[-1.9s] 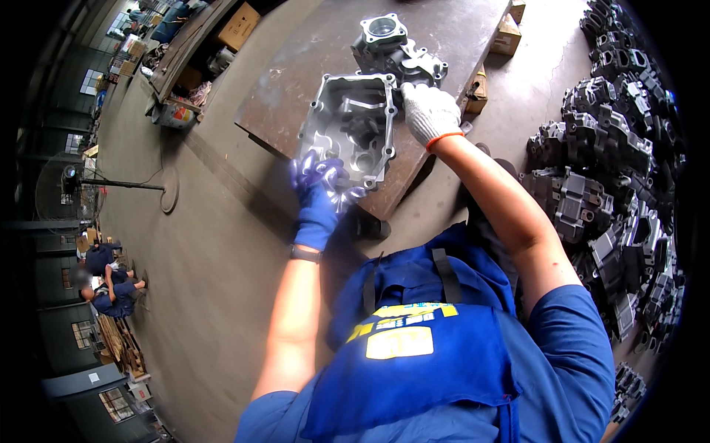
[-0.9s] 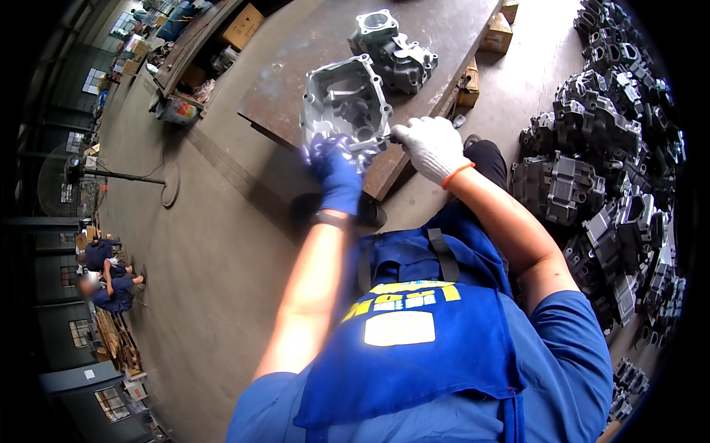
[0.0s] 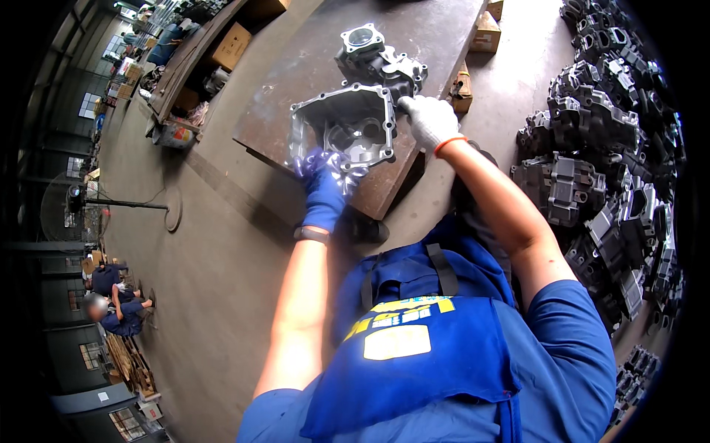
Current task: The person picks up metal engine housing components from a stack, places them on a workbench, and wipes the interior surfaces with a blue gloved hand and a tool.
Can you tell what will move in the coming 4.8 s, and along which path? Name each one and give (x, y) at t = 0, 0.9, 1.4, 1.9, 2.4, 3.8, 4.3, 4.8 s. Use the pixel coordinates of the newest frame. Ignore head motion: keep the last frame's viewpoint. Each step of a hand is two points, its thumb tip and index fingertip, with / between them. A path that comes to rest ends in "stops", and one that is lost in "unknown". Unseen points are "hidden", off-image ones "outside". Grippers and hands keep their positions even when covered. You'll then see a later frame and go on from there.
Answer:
silver cast engine housing: (343, 131) (339, 127) (330, 125) (331, 128) (332, 128) (263, 83) stops
silver cast engine housing: (383, 64) (383, 64) (383, 64) (383, 64) (383, 64) (383, 64) (385, 70) (407, 93)
dark-handled deburring tool: (404, 106) (427, 119) (388, 85) (377, 88) (383, 128) (428, 149) (437, 129) (449, 134)
left hand: (364, 168)/(347, 164) (373, 149)/(354, 137) (372, 171)/(356, 161) (369, 170)/(356, 162) (363, 165)/(353, 160) (283, 103)/(271, 88) (381, 50)/(369, 42) (372, 68)/(365, 67)
right hand: (408, 114)/(402, 103) (431, 132)/(425, 120) (389, 94)/(386, 83) (383, 89)/(379, 86) (387, 131)/(390, 127) (424, 152)/(423, 146) (425, 132)/(427, 127) (443, 98)/(433, 97)

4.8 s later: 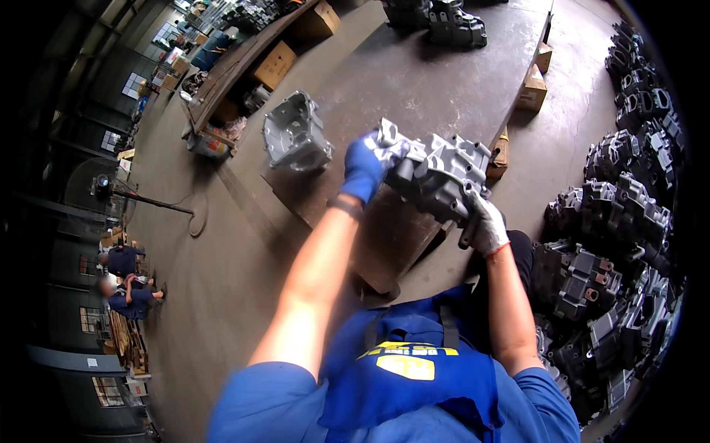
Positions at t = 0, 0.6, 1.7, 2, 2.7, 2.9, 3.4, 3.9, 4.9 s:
silver cast engine housing: (435, 174) (377, 211) (366, 194) (364, 194) (366, 194) (365, 194) (368, 205) stops
dark-handled deburring tool: (468, 230) (383, 214) (434, 191) (424, 173) (427, 202) (423, 213) (447, 277) (452, 268) (421, 174)
left hand: (402, 143)/(395, 140) (336, 198)/(337, 186) (380, 236)/(379, 229) (379, 237)/(378, 226) (379, 237)/(377, 227) (377, 236)/(377, 226) (337, 219)/(333, 198) (330, 229)/(309, 206) (395, 268)/(377, 254)
right hand: (470, 191)/(460, 185) (373, 226)/(382, 213) (431, 198)/(437, 191) (429, 175)/(433, 175) (426, 212)/(432, 202) (430, 216)/(433, 213) (438, 288)/(447, 280) (441, 279)/(451, 270) (425, 179)/(429, 174)

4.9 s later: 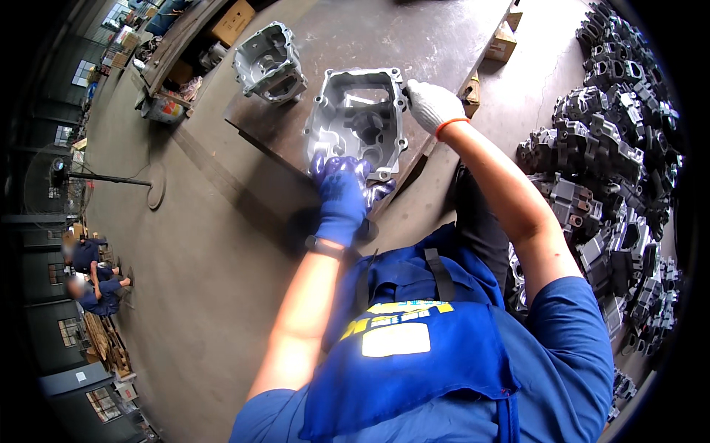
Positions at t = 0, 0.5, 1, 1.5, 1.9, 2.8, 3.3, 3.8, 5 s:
silver cast engine housing: (356, 125) (355, 124) (355, 123) (374, 130) (361, 116) (360, 118) (364, 118) (367, 111) (352, 113)
dark-handled deburring tool: (408, 92) (409, 115) (412, 143) (457, 136) (432, 109) (432, 109) (421, 102) (451, 133) (410, 93)
left hand: (389, 185)/(369, 171) (379, 175)/(364, 163) (388, 173)/(369, 160) (376, 140)/(365, 109) (384, 166)/(370, 148) (383, 159)/(366, 147) (384, 158)/(365, 149) (397, 143)/(378, 130) (383, 166)/(362, 156)
right hand: (413, 96)/(416, 93) (414, 119)/(414, 115) (419, 148)/(420, 143) (451, 146)/(453, 134) (431, 113)/(430, 108) (431, 114)/(429, 104) (426, 108)/(424, 105) (446, 138)/(444, 128) (415, 95)/(413, 96)

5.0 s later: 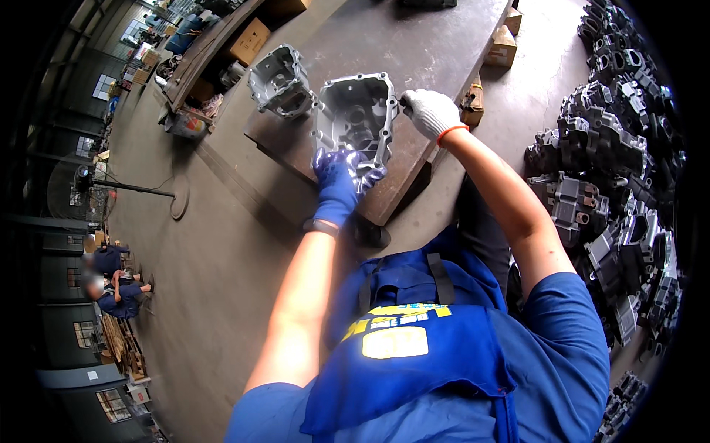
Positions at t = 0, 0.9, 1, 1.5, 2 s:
silver cast engine housing: (354, 124) (355, 124) (354, 120) (401, 189) (389, 211)
dark-handled deburring tool: (406, 103) (419, 174) (424, 182) (453, 251) (432, 266)
left hand: (384, 171)/(365, 163) (387, 171)/(369, 161) (386, 157)/(372, 153) (405, 221)/(389, 209) (395, 251)/(385, 231)
right hand: (411, 104)/(409, 105) (412, 185)/(415, 172) (420, 193)/(424, 176) (456, 214)/(434, 214) (414, 255)/(410, 255)

